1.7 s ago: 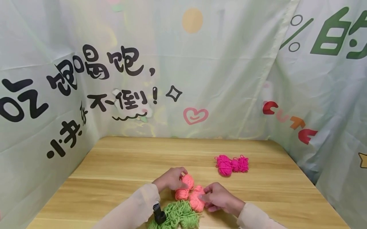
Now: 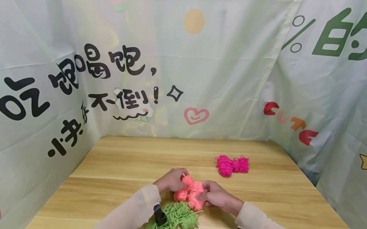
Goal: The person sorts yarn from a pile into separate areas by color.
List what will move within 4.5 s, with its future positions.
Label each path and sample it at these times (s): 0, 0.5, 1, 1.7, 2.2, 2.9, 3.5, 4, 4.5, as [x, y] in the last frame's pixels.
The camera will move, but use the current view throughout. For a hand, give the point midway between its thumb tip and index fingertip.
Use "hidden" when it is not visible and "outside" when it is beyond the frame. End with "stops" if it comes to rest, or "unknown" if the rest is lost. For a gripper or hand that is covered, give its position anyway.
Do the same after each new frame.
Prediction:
coral yarn skein: [184, 188] [183, 188] [183, 188] [182, 189] [182, 188] [183, 189] [185, 185] [186, 179] [185, 173]
coral yarn skein: [196, 196] [196, 192] [198, 184] [197, 176] [197, 171] [196, 166] stops
left hand: [191, 184] [190, 183] [190, 183] [188, 183] [189, 184] [190, 184] [191, 179] [191, 173] [190, 167]
right hand: [203, 196] [202, 192] [202, 182] [201, 174] [201, 169] [200, 163] stops

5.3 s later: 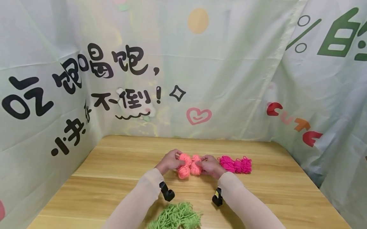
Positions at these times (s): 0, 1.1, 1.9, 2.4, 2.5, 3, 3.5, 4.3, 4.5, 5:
left hand: [187, 160] [187, 161] [188, 161] [185, 160] [183, 160] [182, 170] [180, 191] [178, 214] [178, 218] [177, 213]
right hand: [200, 163] [201, 163] [201, 163] [203, 163] [204, 163] [202, 172] [197, 190] [194, 211] [192, 212] [189, 209]

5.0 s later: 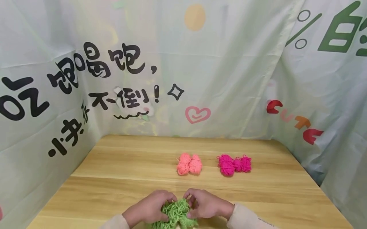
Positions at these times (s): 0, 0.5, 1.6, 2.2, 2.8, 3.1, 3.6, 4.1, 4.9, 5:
small green yarn bundle: [188, 219] [186, 218] [187, 218] [186, 215] [191, 213] [193, 212] [194, 211] [195, 210] stops
small loose green yarn bundle: [178, 209] [178, 202] [176, 202] [177, 202] [179, 203] [179, 204] [180, 200] [180, 192] [178, 185] [178, 183]
large loose green yarn bundle: [162, 219] [163, 215] [159, 214] [158, 211] stops
left hand: [176, 213] [174, 204] [171, 203] [184, 201] [189, 202] [190, 203] [191, 198] [191, 188] [185, 174] [184, 173]
right hand: [188, 210] [187, 206] [186, 206] [185, 205] [193, 212] [194, 211] [194, 212] [195, 212] [194, 209] [193, 208]

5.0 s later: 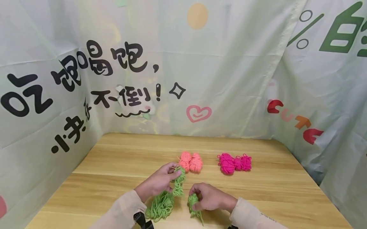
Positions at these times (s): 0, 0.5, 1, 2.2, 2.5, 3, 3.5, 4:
small green yarn bundle: [194, 205] [193, 201] [192, 196] [185, 188] [184, 187] [182, 184] [180, 181] [177, 178]
small loose green yarn bundle: [179, 181] [175, 177] [173, 173] [164, 172] [164, 171] [161, 169] [158, 168] [153, 167]
left hand: [185, 171] [180, 167] [177, 166] [169, 163] [169, 163] [165, 161] [161, 160] [157, 159]
right hand: [194, 205] [193, 201] [191, 195] [185, 186] [184, 184] [181, 181] [180, 177] [177, 175]

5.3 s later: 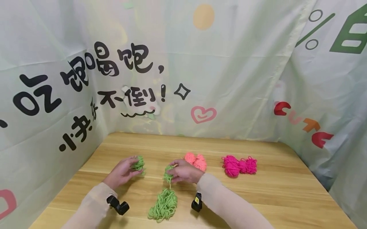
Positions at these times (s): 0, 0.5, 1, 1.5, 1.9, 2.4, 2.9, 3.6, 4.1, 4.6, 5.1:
small green yarn bundle: [169, 174] [163, 173] [161, 170] [158, 169] [155, 168] [151, 167] [144, 166] [136, 163] stops
small loose green yarn bundle: [138, 165] [132, 165] [129, 163] [126, 165] stops
left hand: [141, 160] [135, 160] [132, 159] [128, 161] [130, 163] [129, 162] [129, 160] [127, 158] [127, 155] [124, 155] [122, 154]
right hand: [169, 171] [164, 169] [162, 166] [159, 165] [158, 164] [153, 162] [147, 160] [143, 161] [144, 162] [148, 164] [150, 168]

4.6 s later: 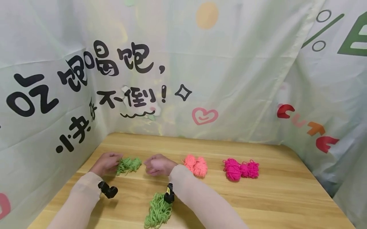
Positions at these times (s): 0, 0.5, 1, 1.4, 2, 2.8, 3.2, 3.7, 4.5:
large loose green yarn bundle: [159, 211] [159, 211] [159, 211] [159, 211] [159, 210] [158, 214] [155, 204] [152, 187] [147, 175]
left hand: [123, 157] [121, 155] [117, 151] [117, 150] [118, 151] stops
right hand: [148, 167] [149, 171] [151, 181] [156, 193] [160, 204] [166, 211] [162, 200] [159, 184] [155, 169]

